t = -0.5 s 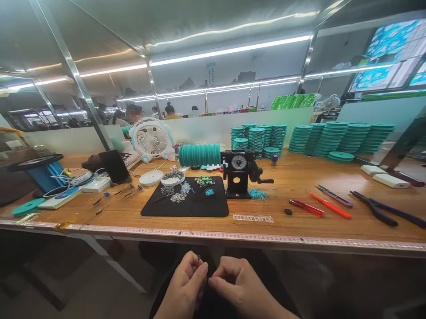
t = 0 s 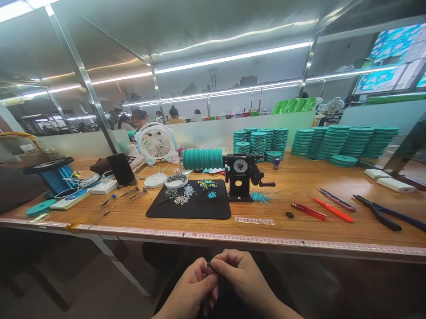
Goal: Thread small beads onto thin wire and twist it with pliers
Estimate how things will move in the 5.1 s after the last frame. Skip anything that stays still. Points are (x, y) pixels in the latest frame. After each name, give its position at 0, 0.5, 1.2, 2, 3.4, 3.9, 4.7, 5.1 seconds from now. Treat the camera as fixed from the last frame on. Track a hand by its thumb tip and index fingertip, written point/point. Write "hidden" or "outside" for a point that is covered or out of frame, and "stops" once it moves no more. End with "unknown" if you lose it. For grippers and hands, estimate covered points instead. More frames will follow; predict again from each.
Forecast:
thin wire bundle with a few dark beads: (208, 264) (200, 261) (205, 261) (205, 260) (197, 256) (209, 263) (204, 260) (203, 259)
left hand: (221, 269)/(212, 279) (209, 260)/(206, 270) (207, 256)/(206, 270) (209, 260)/(208, 274) (205, 255)/(198, 268) (217, 263)/(210, 277) (214, 264)/(205, 276) (212, 264)/(205, 275)
right hand: (211, 261)/(214, 273) (218, 257)/(222, 268) (215, 264)/(214, 276) (215, 278)/(215, 285) (214, 283)/(223, 296) (213, 260)/(214, 274) (223, 263)/(220, 262) (222, 257)/(228, 267)

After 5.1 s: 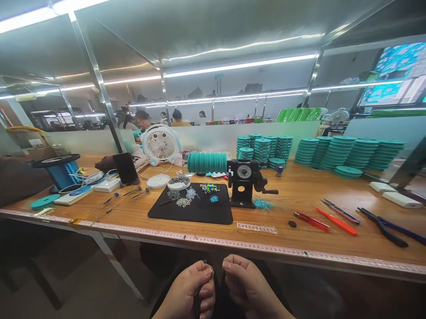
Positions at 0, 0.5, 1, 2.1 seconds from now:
left hand: (214, 268)/(206, 279) (215, 268)/(207, 279) (222, 274)/(214, 285) (223, 276)/(216, 286)
right hand: (224, 262)/(230, 273) (222, 262)/(223, 268) (230, 257)/(227, 261) (228, 259)/(226, 263)

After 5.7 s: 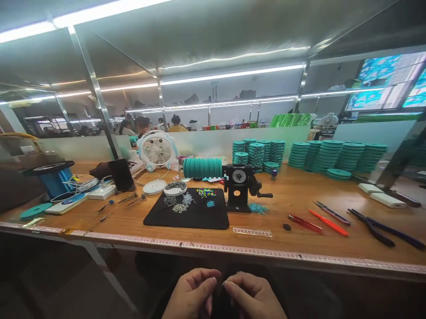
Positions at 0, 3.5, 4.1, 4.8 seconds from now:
wire bundle with gray bead cluster: (140, 198) (205, 267) (207, 274) (204, 271)
left hand: (218, 278)/(220, 276) (214, 275)/(212, 293) (217, 275)/(214, 288) (215, 273)/(212, 284)
right hand: (224, 280)/(225, 298) (228, 275)/(232, 294) (222, 273)/(224, 291) (223, 269)/(223, 283)

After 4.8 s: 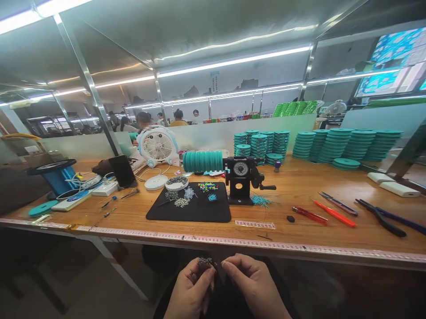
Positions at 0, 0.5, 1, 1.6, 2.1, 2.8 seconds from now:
right hand: (224, 262)/(224, 276) (223, 262)/(227, 278) (218, 283)/(222, 297) (224, 284)/(224, 280) (224, 285)/(225, 284) (224, 286)/(226, 287)

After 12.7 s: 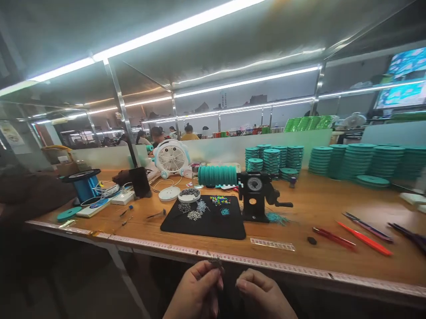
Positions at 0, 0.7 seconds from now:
wire bundle with gray bead cluster: (216, 266) (227, 282)
left hand: (219, 265)/(218, 277) (236, 285)/(236, 291)

